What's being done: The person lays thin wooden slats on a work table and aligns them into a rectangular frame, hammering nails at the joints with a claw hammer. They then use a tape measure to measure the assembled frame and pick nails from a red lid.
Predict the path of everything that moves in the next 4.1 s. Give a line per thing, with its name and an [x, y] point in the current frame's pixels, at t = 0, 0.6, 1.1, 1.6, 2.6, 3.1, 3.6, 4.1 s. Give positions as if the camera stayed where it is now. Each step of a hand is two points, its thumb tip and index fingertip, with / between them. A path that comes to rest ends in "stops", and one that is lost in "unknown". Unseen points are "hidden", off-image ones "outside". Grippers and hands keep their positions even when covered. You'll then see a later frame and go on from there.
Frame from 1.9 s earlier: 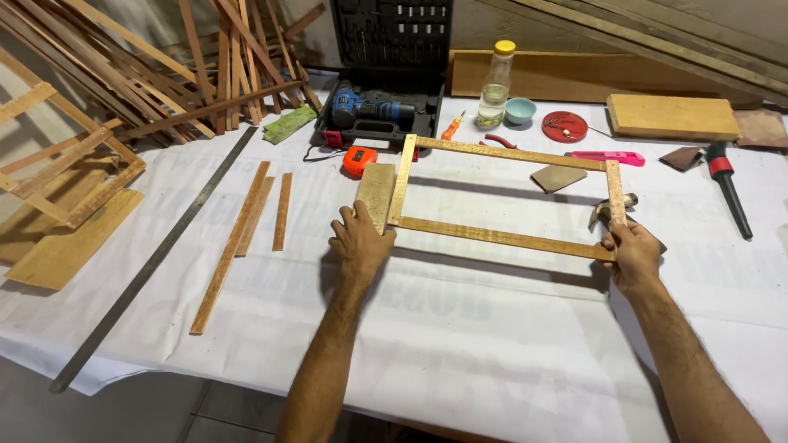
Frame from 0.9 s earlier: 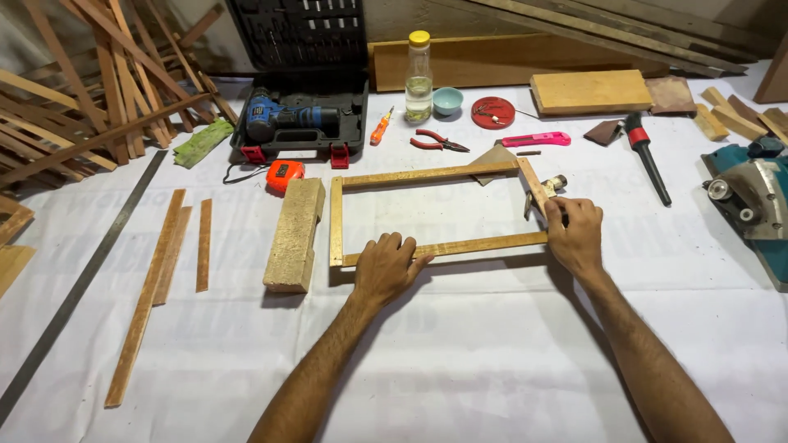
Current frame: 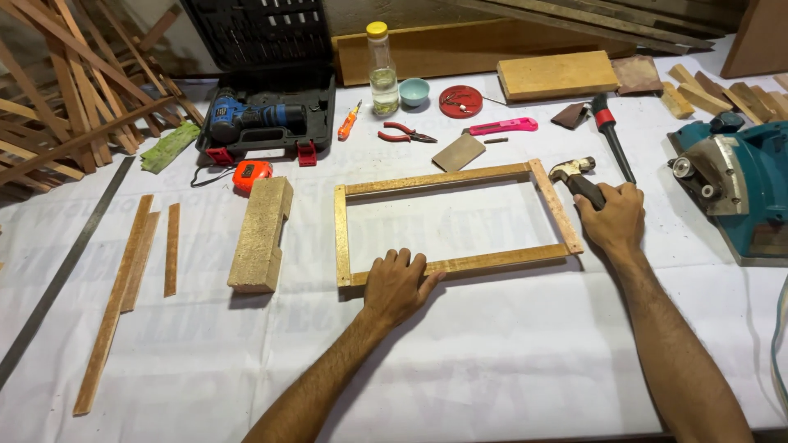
claw hammer with black handle: [585, 188] [585, 190] [585, 190] [585, 190] [585, 190] [575, 180] [595, 169] [595, 172]
gray-brown sandpaper piece: [458, 154] [458, 154] [453, 139] [469, 122] [534, 54] [536, 69] stops
left hand: [443, 276]/[416, 272] [448, 267]/[416, 268] [453, 161]/[440, 139] [463, 119]/[457, 118] [524, 65]/[520, 48] [513, 168]/[515, 155] [506, 160]/[512, 147] [450, 160]/[448, 150]
right hand: [576, 200]/[594, 191] [533, 180]/[536, 162] [459, 153]/[453, 129] [475, 124]/[480, 117] [553, 60]/[565, 42] [573, 169]/[583, 138] [587, 165]/[595, 146] [474, 165]/[473, 143]

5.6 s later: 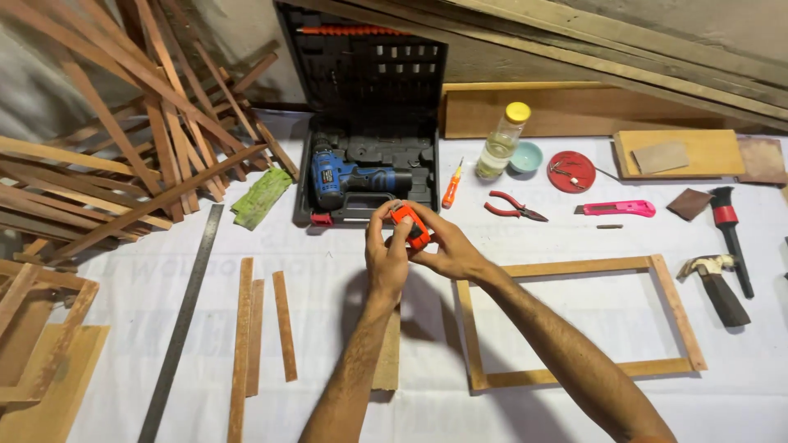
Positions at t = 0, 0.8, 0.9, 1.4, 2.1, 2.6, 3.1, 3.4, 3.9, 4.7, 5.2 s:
orange tape measure: [410, 228] [505, 250] [517, 249] [531, 258] [592, 263] [615, 252] [573, 285] [560, 285] [565, 276] [560, 268] [559, 272]
left hand: [405, 221]/[398, 203] [455, 251]/[455, 260] [458, 256]/[453, 263] [458, 261]/[451, 270] [470, 264]/[466, 259] [515, 232]/[483, 214] [594, 271]/[581, 272] [585, 272]/[569, 280] [593, 265]/[573, 271] [585, 258]/[558, 271] [571, 270]/[557, 271]
right hand: [406, 261]/[404, 207] [502, 260]/[496, 254] [516, 260]/[501, 248] [532, 271]/[515, 257] [593, 277]/[576, 254] [600, 259]/[594, 247] [618, 249]/[596, 261] [680, 248]/[666, 240] [671, 252]/[672, 249] [664, 254]/[680, 245] [634, 232]/[632, 216]

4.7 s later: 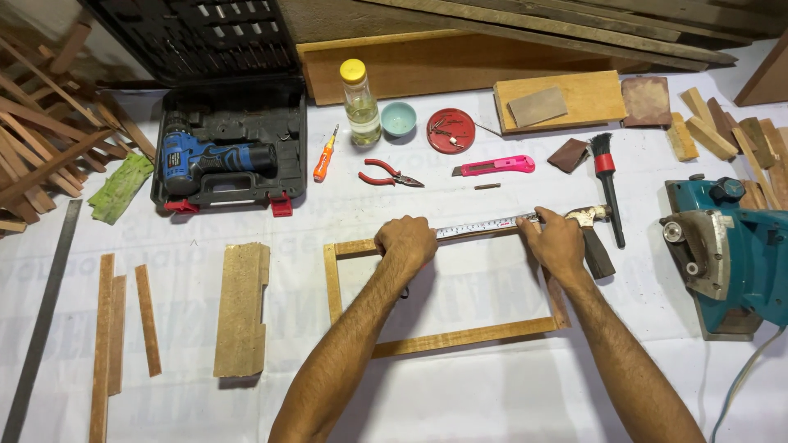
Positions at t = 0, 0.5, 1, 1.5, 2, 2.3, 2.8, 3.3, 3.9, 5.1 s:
orange tape measure: [414, 245] [415, 249] [412, 251] [409, 243] [409, 245] [410, 242] [409, 246] [410, 245] [410, 248] [405, 269]
small metal nail: hidden hidden hidden [444, 132] [443, 188] [467, 205] [481, 212] [478, 214] [477, 211] [413, 199]
left hand: [434, 233]/[412, 249] [423, 247]/[411, 248] [420, 248]/[409, 251] [428, 224]/[415, 232] [429, 226]/[414, 233] [429, 222]/[419, 230] [430, 226]/[419, 233] [429, 227]/[417, 234] [426, 228]/[416, 235] [430, 293]/[428, 239]
right hand: [519, 222]/[539, 211] [486, 201]/[485, 185] [462, 162]/[461, 151] [447, 141]/[447, 133] [444, 190]/[444, 182] [469, 207]/[467, 199] [483, 215]/[479, 208] [481, 215]/[477, 211] [479, 208]/[476, 202] [420, 208]/[413, 196]

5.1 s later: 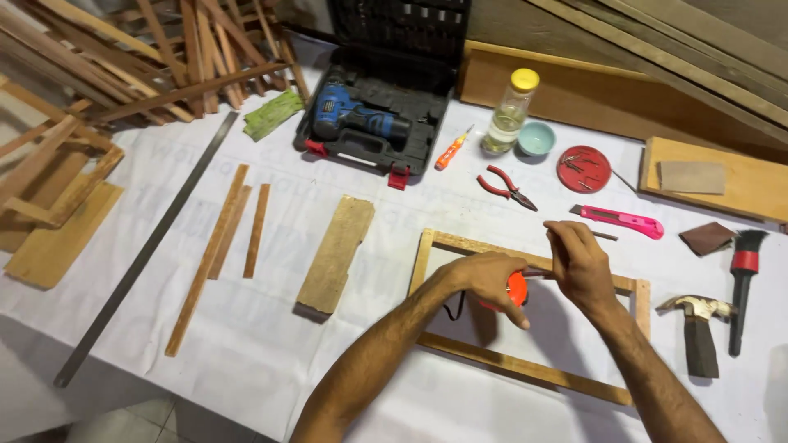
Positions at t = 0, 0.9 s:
orange tape measure: [508, 289] [308, 188]
small metal nail: [547, 228] [335, 182]
left hand: [529, 322]/[540, 271] [326, 201]/[298, 173]
right hand: [549, 238]/[548, 224] [335, 184]/[336, 177]

